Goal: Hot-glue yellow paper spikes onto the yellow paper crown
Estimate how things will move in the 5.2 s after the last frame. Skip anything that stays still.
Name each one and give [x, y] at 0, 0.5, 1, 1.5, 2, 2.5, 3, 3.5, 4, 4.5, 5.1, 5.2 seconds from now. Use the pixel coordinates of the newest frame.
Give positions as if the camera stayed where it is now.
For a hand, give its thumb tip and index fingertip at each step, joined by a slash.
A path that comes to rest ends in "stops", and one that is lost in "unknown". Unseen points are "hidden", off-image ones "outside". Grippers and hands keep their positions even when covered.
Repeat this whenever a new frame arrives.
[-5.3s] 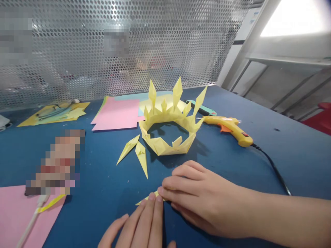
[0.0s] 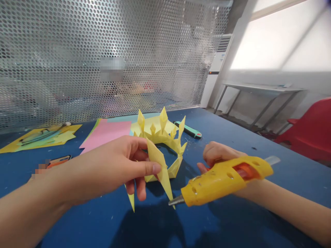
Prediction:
yellow paper spike: [160, 170] [162, 174] [160, 172] [159, 176] [153, 145] [153, 136] [151, 134] [155, 137] [157, 141] [167, 150] [171, 153] [171, 153]
yellow hot glue gun: [227, 179] [232, 180] [232, 180] [226, 174] [224, 140] [211, 179] [215, 123] [210, 134] [219, 139] stops
yellow paper crown: [163, 145] [163, 145] [163, 145] [163, 145] [163, 145] [163, 145] [163, 145] [163, 145] [158, 152] stops
left hand: [170, 172]/[159, 172] [170, 176]/[161, 177] [167, 177]/[159, 176] [165, 177]/[157, 176] [159, 157]/[158, 154] [162, 138]/[158, 137] [159, 141]/[153, 141] [163, 143]/[158, 140] [160, 145]/[162, 130] [163, 156]/[172, 141] [168, 161]/[177, 143] [170, 161]/[177, 143]
right hand: [199, 164]/[213, 168] [200, 162]/[216, 168] [201, 162]/[216, 168] [201, 158]/[214, 165] [212, 142]/[218, 142] [202, 157]/[205, 163] [208, 136]/[221, 131] [195, 144]/[192, 141] [176, 171]/[170, 164] [175, 171]/[174, 169] [175, 171]/[176, 171] [176, 171]/[176, 172]

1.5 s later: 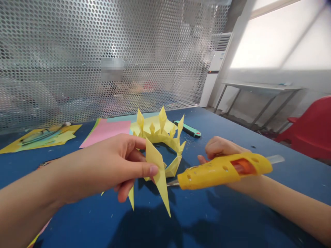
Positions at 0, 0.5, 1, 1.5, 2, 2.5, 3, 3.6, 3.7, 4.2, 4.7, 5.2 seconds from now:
yellow paper spike: [158, 174] [152, 143] [152, 134] [150, 133] [154, 135] [156, 140] [166, 149] [170, 152] [170, 152] [168, 155] [167, 157] [167, 160]
yellow hot glue gun: [225, 171] [223, 138] [210, 177] [215, 121] [209, 132] [218, 137] stops
yellow paper crown: [162, 143] [162, 143] [162, 143] [162, 143] [162, 143] [160, 150] [159, 149] [161, 149] [161, 149] [161, 147] stops
left hand: [164, 174]/[156, 174] [158, 155]/[157, 152] [161, 136]/[157, 135] [158, 140]/[152, 139] [162, 142]/[157, 139] [159, 143]/[161, 128] [162, 154]/[171, 140] [167, 159]/[176, 141] [169, 159]/[176, 141] [168, 172]/[167, 166] [170, 171]/[169, 176] [172, 172]/[173, 179]
right hand: [200, 156]/[213, 162] [211, 140]/[217, 140] [202, 155]/[204, 161] [207, 134]/[220, 129] [195, 142]/[191, 139] [175, 169]/[169, 162] [175, 169]/[173, 168] [175, 169]/[176, 169] [175, 169]/[176, 170] [176, 169]/[176, 169] stops

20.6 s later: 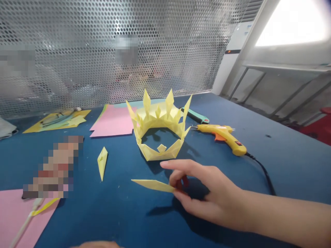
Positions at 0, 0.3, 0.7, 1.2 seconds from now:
yellow paper spike: [155, 185] [161, 171] [168, 110] [161, 113]
yellow hot glue gun: [221, 135] [221, 135] [220, 126] [213, 128]
right hand: [180, 193]/[161, 168] [182, 181]/[178, 150] [208, 121]/[223, 132] [211, 133]/[222, 137]

